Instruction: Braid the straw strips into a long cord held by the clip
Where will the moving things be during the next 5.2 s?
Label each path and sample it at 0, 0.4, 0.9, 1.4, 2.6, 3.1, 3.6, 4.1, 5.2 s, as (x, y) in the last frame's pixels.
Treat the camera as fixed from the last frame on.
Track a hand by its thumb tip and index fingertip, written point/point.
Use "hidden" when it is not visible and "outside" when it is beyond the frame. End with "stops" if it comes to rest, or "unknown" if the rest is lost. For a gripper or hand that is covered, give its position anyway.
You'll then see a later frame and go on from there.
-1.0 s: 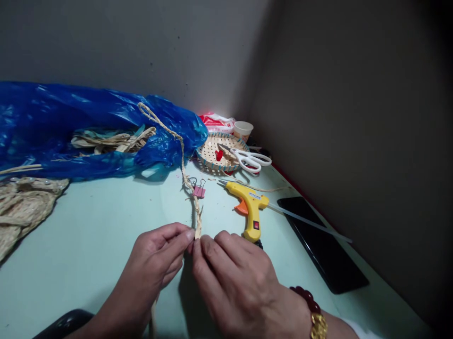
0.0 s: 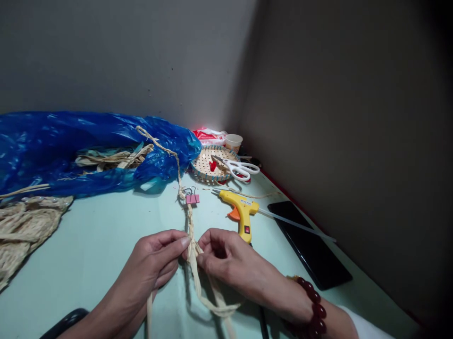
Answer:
left hand: (196, 238)/(193, 247) (197, 243)/(187, 256) (198, 248)/(192, 256) (201, 249)/(193, 258) (196, 247)/(198, 248) (188, 246)/(190, 258) (186, 252)/(189, 266) (189, 273)/(202, 270) (195, 252)/(189, 271)
right hand: (196, 261)/(200, 262) (203, 245)/(202, 266) (207, 254)/(215, 269) (206, 265)/(210, 277) (195, 255)/(198, 266) (188, 250)/(194, 256) (191, 243)/(191, 255) (188, 245)/(191, 256) (198, 241)/(201, 254)

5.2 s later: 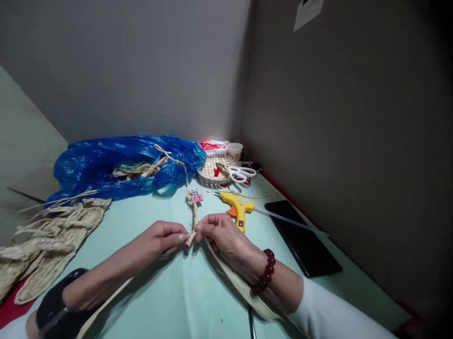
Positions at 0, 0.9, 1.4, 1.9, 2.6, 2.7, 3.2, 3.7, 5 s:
left hand: (192, 234)/(189, 249) (199, 239)/(195, 246) (197, 239)/(194, 249) (200, 234)/(196, 245) (198, 236)/(200, 230) (197, 236)/(198, 228) (191, 238)/(194, 236) (192, 246)/(191, 262) (198, 231)/(190, 236)
right hand: (196, 228)/(198, 237) (208, 248)/(203, 250) (208, 246)/(204, 248) (204, 250)/(197, 255) (195, 238)/(189, 235) (198, 235)/(190, 233) (194, 235)/(193, 249) (197, 240)/(205, 257) (195, 238)/(190, 248)

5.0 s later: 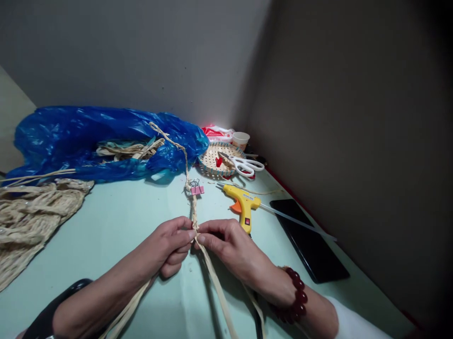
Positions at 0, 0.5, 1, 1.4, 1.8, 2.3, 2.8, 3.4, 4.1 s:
left hand: (202, 229)/(192, 234) (198, 235)/(189, 253) (195, 237)/(190, 254) (194, 238)/(192, 252) (191, 239)/(186, 257) (188, 246)/(184, 268) (186, 273)/(198, 275) (200, 238)/(193, 252) (197, 244)/(190, 265)
right hand: (198, 236)/(191, 247) (204, 238)/(203, 245) (202, 272)/(190, 267) (195, 245)/(190, 246) (198, 239)/(193, 254) (197, 239)/(193, 252) (194, 243)/(191, 251) (198, 243)/(192, 253) (200, 249)/(201, 266)

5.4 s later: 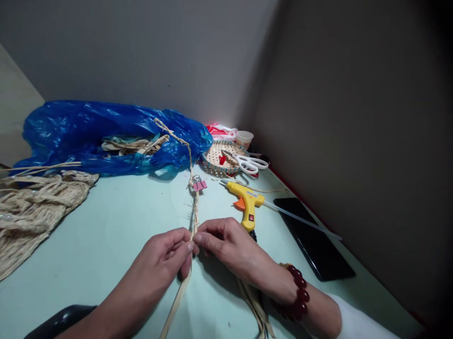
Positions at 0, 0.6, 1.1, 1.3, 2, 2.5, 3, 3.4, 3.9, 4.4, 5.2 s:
left hand: (199, 240)/(186, 265) (199, 241)/(189, 253) (193, 243)/(188, 260) (193, 247)/(184, 279) (194, 237)/(190, 249) (202, 231)/(197, 245) (197, 236)/(191, 251) (197, 238)/(194, 249) (196, 237)/(192, 245) (197, 238)/(193, 245) (194, 243)/(189, 248)
right hand: (195, 236)/(197, 255) (197, 239)/(194, 255) (196, 238)/(193, 257) (198, 240)/(209, 260) (199, 235)/(193, 252) (203, 241)/(198, 259) (202, 240)/(202, 272) (205, 287)/(188, 276) (195, 262)/(195, 266) (198, 245)/(198, 247) (191, 243)/(192, 244)

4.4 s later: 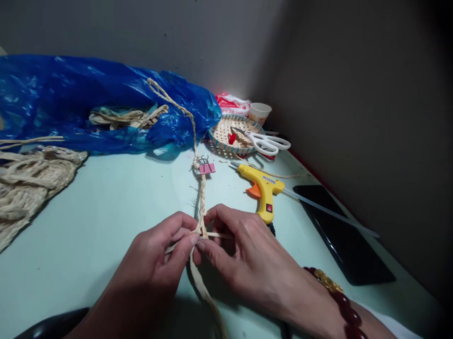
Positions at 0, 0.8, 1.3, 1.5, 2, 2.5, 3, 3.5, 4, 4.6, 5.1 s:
left hand: (204, 233)/(199, 240) (201, 239)/(195, 243) (197, 239)/(188, 238) (196, 246)/(191, 253) (200, 270)/(209, 280) (213, 232)/(202, 245) (206, 234)/(192, 257) (205, 240)/(196, 254) (203, 244)/(195, 260) (204, 257)/(190, 292) (205, 285)/(208, 294)
right hand: (206, 241)/(206, 243) (197, 240)/(199, 241) (202, 233)/(200, 243) (208, 239)/(207, 246) (202, 238)/(206, 248) (204, 234)/(199, 249) (210, 258)/(215, 278) (196, 281)/(206, 284) (204, 241)/(205, 248) (211, 241)/(208, 252) (201, 249)/(205, 252)

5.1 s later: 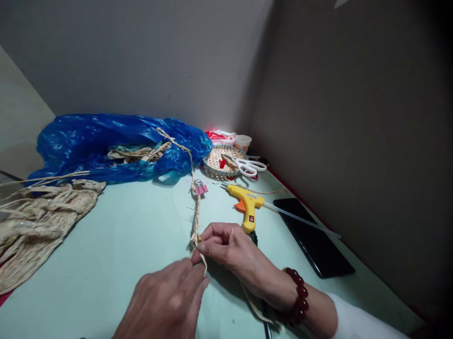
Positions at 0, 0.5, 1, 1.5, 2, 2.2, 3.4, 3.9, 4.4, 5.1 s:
left hand: (201, 280)/(204, 291) (204, 242)/(200, 255) (201, 248)/(195, 264) (199, 251)/(196, 260) (199, 248)/(196, 259) (198, 250)/(196, 257) (201, 244)/(196, 261) (205, 252)/(194, 263) (203, 251)/(200, 258) (200, 251)/(193, 241)
right hand: (197, 247)/(200, 250) (202, 245)/(196, 258) (201, 266)/(199, 277) (191, 280)/(198, 280) (197, 254)/(200, 262) (199, 247)/(204, 261) (197, 246)/(201, 256) (205, 253)/(210, 271) (191, 293)/(193, 292) (198, 251)/(196, 270)

